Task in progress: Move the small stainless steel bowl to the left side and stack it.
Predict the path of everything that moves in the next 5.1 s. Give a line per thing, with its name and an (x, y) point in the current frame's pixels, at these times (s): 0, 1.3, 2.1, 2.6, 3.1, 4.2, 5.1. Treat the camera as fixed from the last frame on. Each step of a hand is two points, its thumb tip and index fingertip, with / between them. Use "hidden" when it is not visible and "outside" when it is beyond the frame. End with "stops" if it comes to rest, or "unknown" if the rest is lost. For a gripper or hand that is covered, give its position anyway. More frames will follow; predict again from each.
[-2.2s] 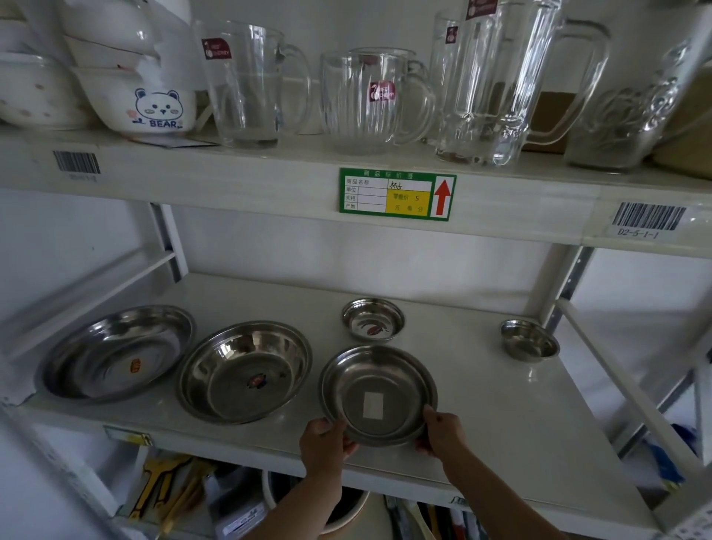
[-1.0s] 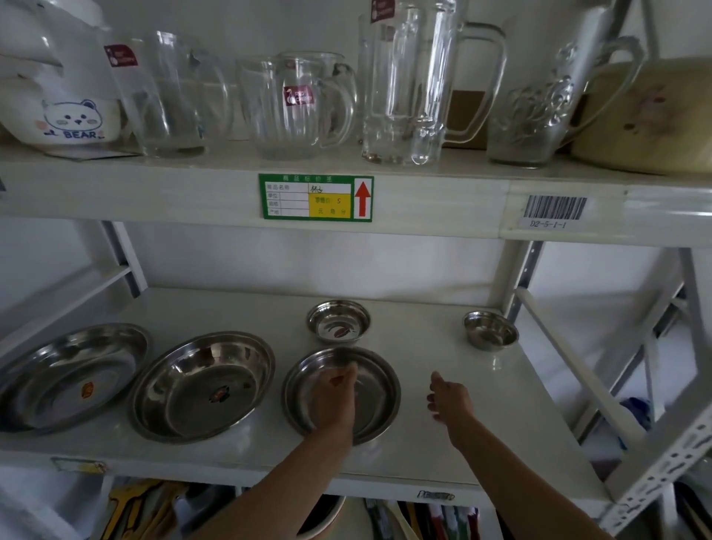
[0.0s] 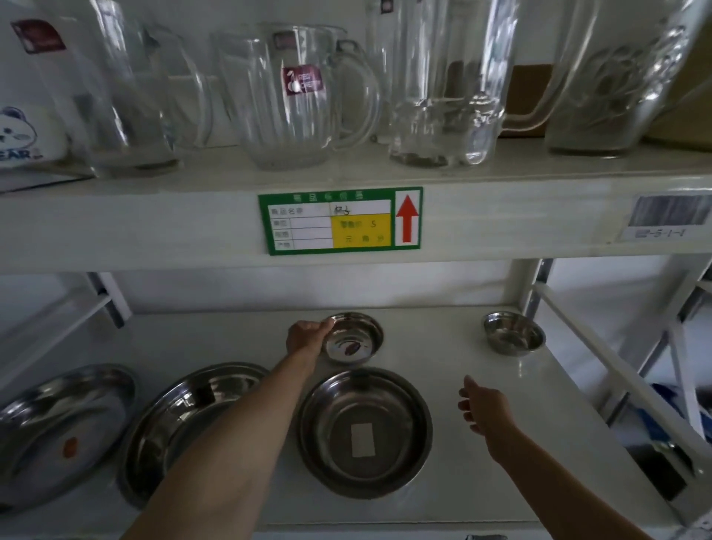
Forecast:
small steel bowl with red sticker: (352, 338) (356, 334) (418, 316) (436, 337) (442, 342) (487, 421) (472, 425)
smallest plain steel bowl: (513, 334) (513, 334) (513, 334) (515, 333) (513, 335) (575, 408) (586, 438)
left hand: (333, 319)/(330, 336) (341, 343)/(330, 350) (410, 323)/(404, 330) (429, 344)/(421, 351) (434, 348)/(422, 352) (485, 454)/(477, 447) (469, 452)/(462, 454)
right hand: (467, 379)/(457, 398) (491, 375)/(481, 392) (535, 343)/(532, 359) (530, 341)/(532, 357) (521, 348)/(521, 354) (594, 439)/(581, 444) (613, 478)/(602, 478)

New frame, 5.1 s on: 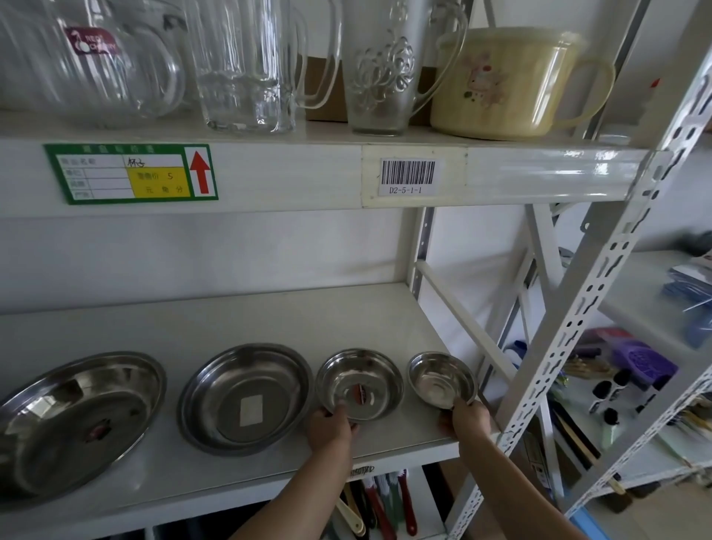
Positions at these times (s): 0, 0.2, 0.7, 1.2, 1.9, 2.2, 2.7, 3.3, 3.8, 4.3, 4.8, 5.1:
large steel basin with dark red sticker: (72, 426) (72, 426) (72, 426) (72, 426) (72, 426) (72, 426) (72, 426) (72, 426) (97, 422) (91, 409) outside outside
left hand: (347, 404)/(344, 407) (343, 402)/(341, 408) (343, 405)/(344, 418) (352, 387)/(358, 410) (244, 347)/(262, 364) (185, 346)/(208, 361) (19, 407)/(49, 414) outside outside outside outside outside
right hand: (457, 406)/(450, 407) (458, 404)/(451, 406) (450, 395)/(450, 419) (439, 393)/(431, 421) (331, 326)/(321, 354) (275, 323)/(268, 356) (181, 333)/(177, 358) (137, 354)/(165, 358) (135, 361)/(154, 373) (133, 352)/(142, 362) (56, 326)/(77, 332) outside/(2, 353)

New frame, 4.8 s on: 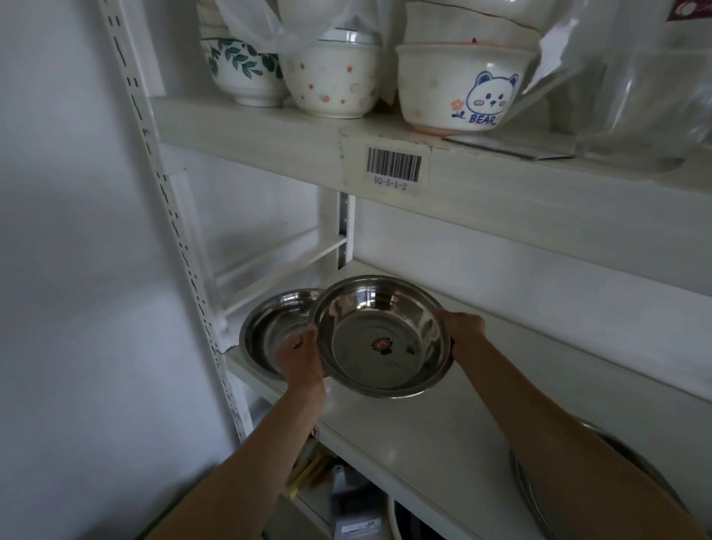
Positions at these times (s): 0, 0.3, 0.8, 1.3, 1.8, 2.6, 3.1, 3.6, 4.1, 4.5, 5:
largest steel basin with orange sticker: (284, 331) (284, 331) (284, 331) (284, 331) (284, 331) (305, 341) (319, 346) (364, 357) (401, 386) (406, 399) (408, 402)
large steel basin with dark red sticker: (382, 336) (337, 320) (312, 324) (307, 330) (306, 332) (303, 332) (318, 338) (366, 351) (404, 382) (408, 395) (410, 398)
left hand: (321, 331)/(324, 337) (275, 311)/(282, 323) (252, 325)/(252, 338) (245, 325)/(249, 335) (249, 326)/(244, 332) (248, 329)/(255, 338) (265, 332)/(268, 342) (314, 335)/(315, 346) (354, 349)/(356, 360) (355, 356)/(358, 367) (376, 332)/(369, 329)
right hand: (435, 309)/(439, 318) (392, 300)/(393, 310) (361, 305)/(367, 315) (360, 312)/(360, 321) (358, 314)/(361, 321) (358, 310)/(359, 328) (378, 322)/(378, 337) (433, 345)/(431, 360) (478, 392)/(471, 410) (484, 408)/(478, 421) (484, 407)/(486, 409)

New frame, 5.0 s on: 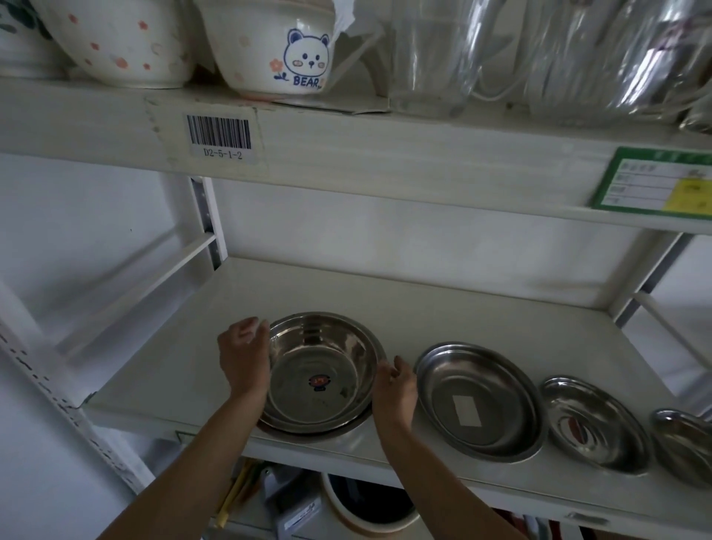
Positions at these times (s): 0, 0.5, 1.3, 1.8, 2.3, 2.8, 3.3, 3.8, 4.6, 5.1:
medium steel bowl with white label: (479, 401) (479, 401) (475, 400) (475, 395) (429, 337) (330, 337) (312, 359) (313, 362) (311, 364) (312, 369)
left hand: (267, 322)/(259, 322) (407, 384)/(413, 388) (430, 395)/(439, 409) (428, 389)/(439, 403) (374, 333)/(384, 342) (274, 343)/(285, 352) (256, 362)/(252, 374) (259, 373)/(246, 378) (259, 376)/(241, 379) (263, 381)/(235, 370)
right hand: (381, 358)/(384, 359) (510, 380)/(503, 381) (542, 419)/(527, 433) (541, 417)/(516, 429) (495, 350)/(474, 374) (388, 342)/(379, 366) (367, 359)/(371, 367) (366, 368)/(374, 370) (366, 370)/(377, 366) (366, 371)/(381, 366)

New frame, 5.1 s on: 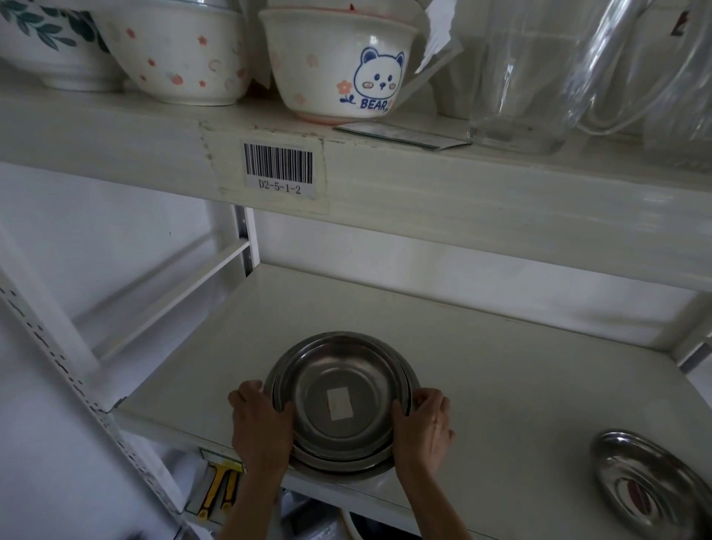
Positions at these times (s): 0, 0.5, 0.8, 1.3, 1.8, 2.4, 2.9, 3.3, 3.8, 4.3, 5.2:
largest steel basin with orange sticker: (342, 409) (342, 407) (343, 408) (391, 419) (449, 432) (450, 433) stops
large steel basin with dark red sticker: (342, 403) (342, 402) (343, 402) (390, 413) (449, 426) stops
medium steel bowl with white label: (342, 396) (342, 399) (343, 400) (390, 411) (446, 423) stops
small steel bowl with red sticker: (652, 487) (652, 487) (652, 487) (652, 487) (652, 487) (652, 487) (652, 487) (652, 487) (652, 487) (652, 487) (636, 482)
left hand: (290, 404)/(262, 390) (287, 391)/(288, 406) (287, 393)/(288, 402) (333, 400)/(333, 408) (387, 406)/(386, 413) (388, 397)/(375, 397) (387, 400)/(372, 397) (388, 398)/(372, 398) (410, 373)/(388, 363) (578, 410)/(563, 400) (613, 505)/(575, 488)
right hand: (398, 403)/(415, 400) (402, 390)/(400, 405) (401, 396)/(401, 405) (452, 413)/(451, 424) (510, 430)/(510, 440) (509, 424)/(518, 433) (508, 428)/(517, 435) (508, 424)/(517, 434) (546, 414)/(552, 420) (646, 434)/(641, 435) outside

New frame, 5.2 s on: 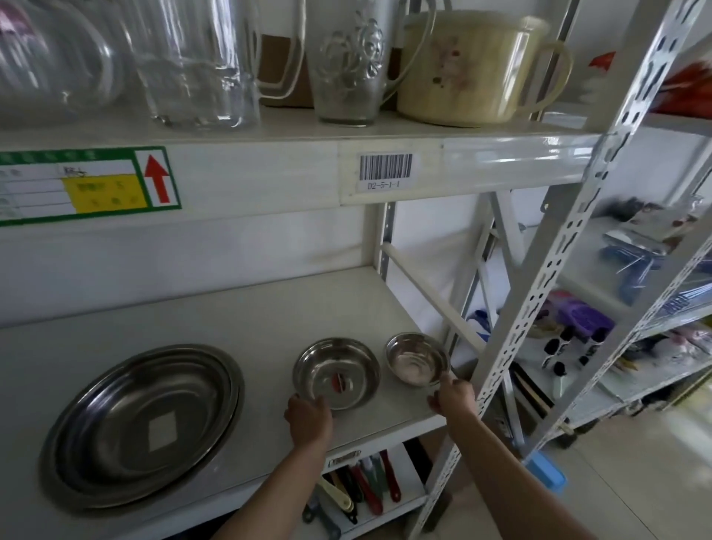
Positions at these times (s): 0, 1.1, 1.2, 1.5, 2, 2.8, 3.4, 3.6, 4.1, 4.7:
small steel bowl with red sticker: (336, 373) (327, 349) (321, 343) (285, 333) (181, 346) (154, 404) (157, 409) (157, 412) stops
smallest plain steel bowl: (416, 360) (411, 346) (405, 341) (378, 327) (314, 313) (191, 350) (171, 397) (164, 405) (162, 410) (164, 412)
left hand: (321, 400)/(304, 403) (302, 375)/(297, 373) (297, 371)/(292, 366) (260, 368)/(256, 358) (157, 377)/(162, 358) (89, 430)/(90, 423) (104, 431)/(101, 429) (92, 428)/(94, 424) (83, 416)/(76, 406) (114, 420)/(42, 439)
right hand: (442, 372)/(442, 390) (435, 361)/(430, 363) (426, 354)/(419, 360) (402, 336)/(393, 341) (338, 318)/(329, 326) (220, 340)/(213, 357) (200, 377)/(199, 392) (194, 386)/(194, 399) (186, 384)/(201, 380) (204, 385)/(245, 371)

